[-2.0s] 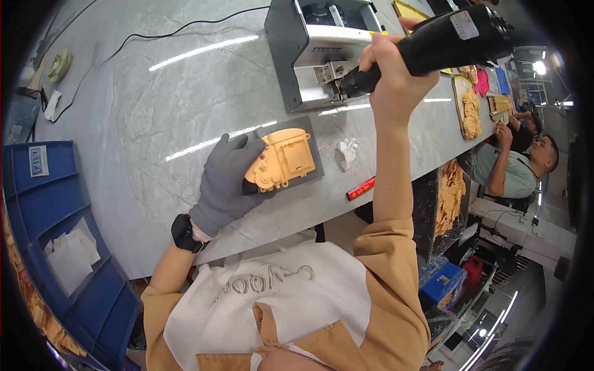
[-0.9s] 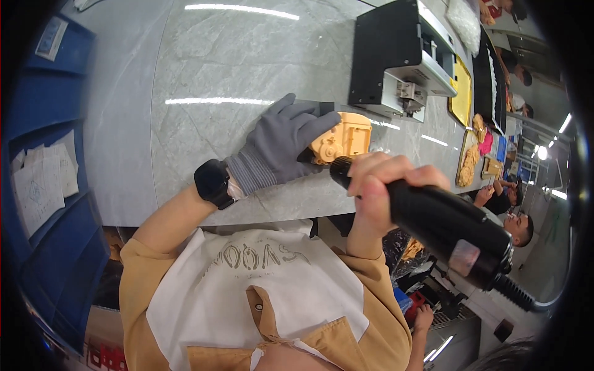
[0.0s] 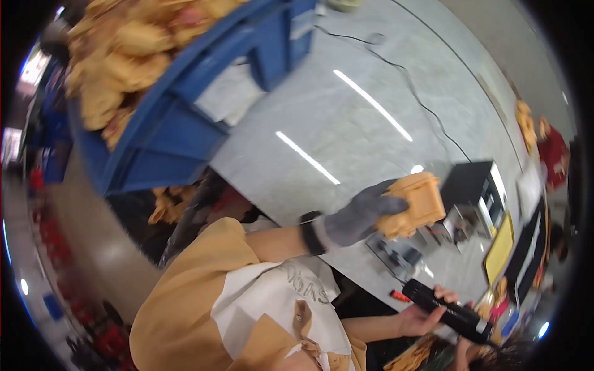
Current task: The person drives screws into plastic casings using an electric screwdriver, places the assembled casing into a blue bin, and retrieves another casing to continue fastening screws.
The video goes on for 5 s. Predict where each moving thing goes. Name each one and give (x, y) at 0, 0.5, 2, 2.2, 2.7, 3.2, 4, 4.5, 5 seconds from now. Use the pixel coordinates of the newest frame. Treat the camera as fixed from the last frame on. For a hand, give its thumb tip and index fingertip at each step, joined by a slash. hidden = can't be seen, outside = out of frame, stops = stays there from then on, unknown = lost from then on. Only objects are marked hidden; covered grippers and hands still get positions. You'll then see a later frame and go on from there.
black electric screwdriver: (447, 312) (452, 299) (440, 332) (440, 331) (441, 329) (442, 326) (469, 319) (496, 258) (459, 291)
orange plastic casing: hidden hidden (408, 254) (398, 249) (406, 250) (397, 229) (394, 226) (379, 218) (391, 226)
gray holding fixture: (394, 252) (394, 252) (394, 252) (394, 252) (396, 258) (393, 231) (391, 230) (383, 220) (389, 224)
left hand: (399, 215)/(402, 191) (124, 188)/(122, 176) (433, 255)/(421, 243) (422, 243)/(421, 227) (393, 255)/(424, 252) (382, 241)/(417, 226) (386, 248)/(417, 209) (358, 234)/(385, 186) (368, 233)/(398, 198)
right hand: (444, 310)/(470, 299) (452, 305)/(475, 282) (441, 339)/(459, 324) (443, 339)/(457, 322) (442, 337)/(457, 320) (443, 333)/(459, 318) (476, 309)/(493, 312) (492, 233)/(512, 249) (451, 269)/(486, 276)

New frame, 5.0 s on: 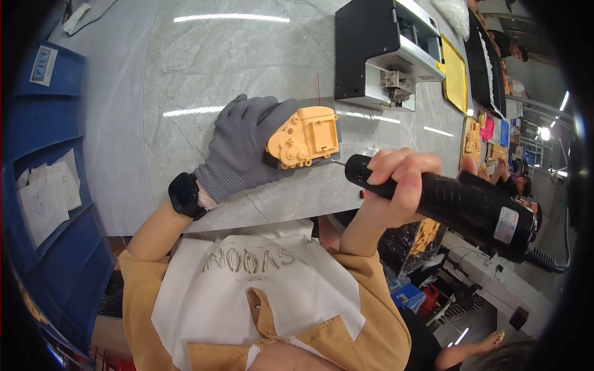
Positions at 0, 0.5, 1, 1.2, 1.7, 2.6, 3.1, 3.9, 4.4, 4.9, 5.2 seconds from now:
black electric screwdriver: (444, 198) (422, 187) (468, 201) (486, 120) (435, 212) (385, 216) (378, 212) (469, 116) (426, 143) (404, 111) (439, 157)
orange plastic casing: (303, 137) (305, 138) (305, 140) (305, 139) (306, 138) (307, 138) (307, 137) (303, 138) (303, 138) (300, 137) (316, 133)
gray holding fixture: (302, 134) (297, 138) (302, 134) (302, 133) (299, 137) (290, 136) (290, 135) (296, 134) (295, 138) (290, 137) (304, 116)
left hand: (285, 161)/(287, 102) (288, 164)/(290, 105) (286, 171)/(303, 124) (284, 169)/(301, 121) (291, 171)/(303, 120) (299, 172)/(306, 119) (298, 170)/(307, 116) (285, 170)/(297, 116) (296, 166)/(282, 100) (297, 170)/(282, 99) (311, 152)/(286, 112)
right hand: (414, 173)/(476, 155) (381, 156)/(445, 145) (467, 182)/(477, 172) (465, 84)/(498, 89) (420, 201)/(477, 171) (352, 200)/(427, 174) (316, 188)/(396, 165) (445, 83)/(481, 87) (375, 103)/(444, 80) (320, 83)/(386, 59) (414, 130)/(420, 117)

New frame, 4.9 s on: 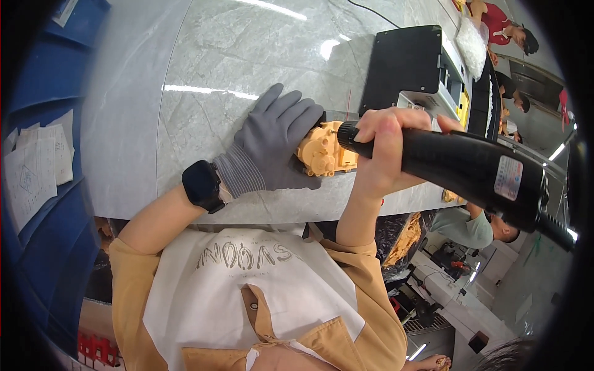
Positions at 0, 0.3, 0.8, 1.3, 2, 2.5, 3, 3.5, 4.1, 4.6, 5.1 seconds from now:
black electric screwdriver: (441, 160) (455, 201) (429, 238) (432, 230) (429, 233) (428, 258) (438, 252) (476, 149) (447, 223) (436, 208) (484, 212)
orange plastic casing: (327, 148) (338, 147) (118, 247) hidden hidden hidden hidden hidden hidden hidden hidden
orange plastic casing: hidden hidden hidden hidden hidden (363, 140) (358, 135) (334, 142) (334, 141) (335, 141) (338, 145)
gray holding fixture: (317, 147) (331, 128) (314, 128) (314, 128) (314, 128) (314, 128) (332, 143) (326, 138) (325, 138) (323, 143) (329, 142)
left hand: (314, 178)/(320, 109) (330, 163)/(313, 119) (122, 251)/(113, 232) unknown
right hand: (381, 115)/(436, 112) (444, 177)/(450, 167) (443, 242)/(450, 228) (443, 227)/(457, 210) (436, 228)/(448, 211) (432, 253)/(447, 239) (444, 247)/(459, 235) (466, 122)/(490, 135) (434, 193)/(468, 191) (395, 164)/(446, 168) (485, 190)/(509, 194)

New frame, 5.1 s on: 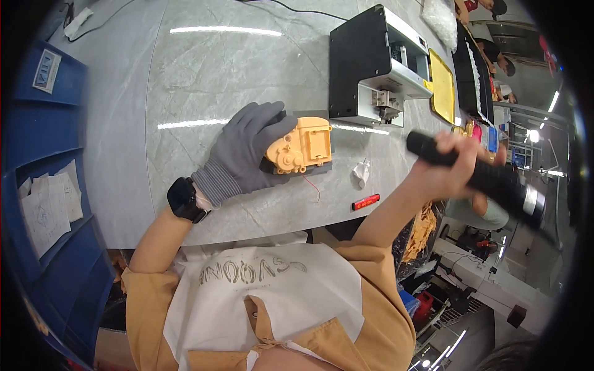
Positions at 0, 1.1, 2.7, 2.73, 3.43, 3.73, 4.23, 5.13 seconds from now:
black electric screwdriver: (476, 173) (386, 186) (361, 184) (361, 182) (452, 227) (447, 213) (447, 219) (377, 185)
orange plastic casing: (300, 145) (291, 144) (285, 148) (286, 147) (269, 153) (269, 153) (269, 153) (288, 143)
gray holding fixture: (297, 145) (287, 146) (277, 149) (277, 148) (249, 147) stops
left hand: (288, 173)/(296, 119) (285, 166)/(290, 114) (295, 167)/(292, 114) (293, 166)/(291, 114) (452, 216)/(487, 199) (441, 222)/(467, 200) (439, 226)/(476, 196) (263, 133)/(264, 106)
right hand: (468, 148)/(500, 145) (324, 154)/(398, 128) (323, 161)/(370, 125) (326, 161)/(369, 128) (351, 146)/(382, 125) (346, 133)/(378, 109) (319, 163)/(362, 134) (311, 158)/(376, 126)

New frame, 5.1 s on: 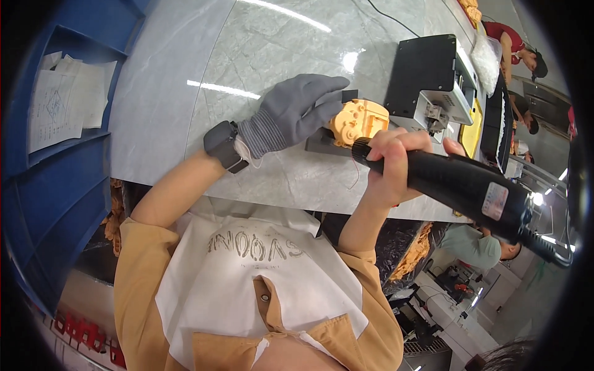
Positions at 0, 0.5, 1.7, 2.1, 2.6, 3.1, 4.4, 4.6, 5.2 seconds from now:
black electric screwdriver: (441, 180) (472, 214) (480, 154) (468, 140) (466, 117) (469, 111) (514, 118) (514, 119) (467, 127)
orange plastic casing: (359, 123) (361, 127) (362, 128) (359, 126) (359, 127) (361, 125) (412, 147) (388, 138) (356, 128)
gray holding fixture: (336, 128) (355, 126) (355, 127) (353, 125) (353, 126) (355, 123) (408, 154) stops
left hand: (335, 107)/(342, 83) (340, 148)/(353, 107) (336, 151)/(348, 98) (336, 149)/(352, 96) (335, 150)/(351, 97) (338, 150)/(350, 97) (516, 138)/(552, 115) (514, 133)/(540, 109) (349, 114)/(345, 81)
right hand: (393, 140)/(450, 132) (452, 180)/(503, 175) (454, 117)/(485, 102) (435, 105)/(464, 93) (426, 83)/(452, 82) (426, 79)/(454, 66) (420, 71)/(463, 60) (418, 67)/(462, 56) (426, 89)/(460, 80)

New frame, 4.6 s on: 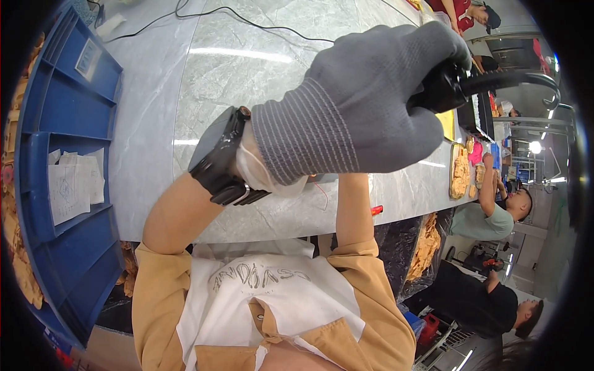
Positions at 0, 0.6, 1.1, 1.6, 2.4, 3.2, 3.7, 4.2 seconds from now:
black electric screwdriver: (434, 91) (397, 119) (392, 111) (387, 102) (371, 116) (446, 227) (443, 231) (427, 200)
orange plastic casing: (312, 161) (311, 154) (311, 153) (310, 154) (325, 159) (327, 163) (320, 188) (191, 287)
gray holding fixture: (311, 175) (311, 175) (302, 152) (302, 153) (298, 143) stops
left hand: (426, 108)/(451, 66) (295, 146)/(286, 117) (304, 173)/(297, 129) (310, 175)/(295, 134) (316, 169)/(297, 138) (319, 175)/(301, 147) (297, 220)/(295, 191) (143, 294)/(140, 290)
right hand: (332, 85)/(371, 55) (344, 103)/(378, 78) (339, 97)/(373, 80) (326, 97)/(355, 77) (347, 107)/(383, 77) (463, 225)/(479, 205) (461, 235)/(477, 211) (439, 197)/(448, 177)

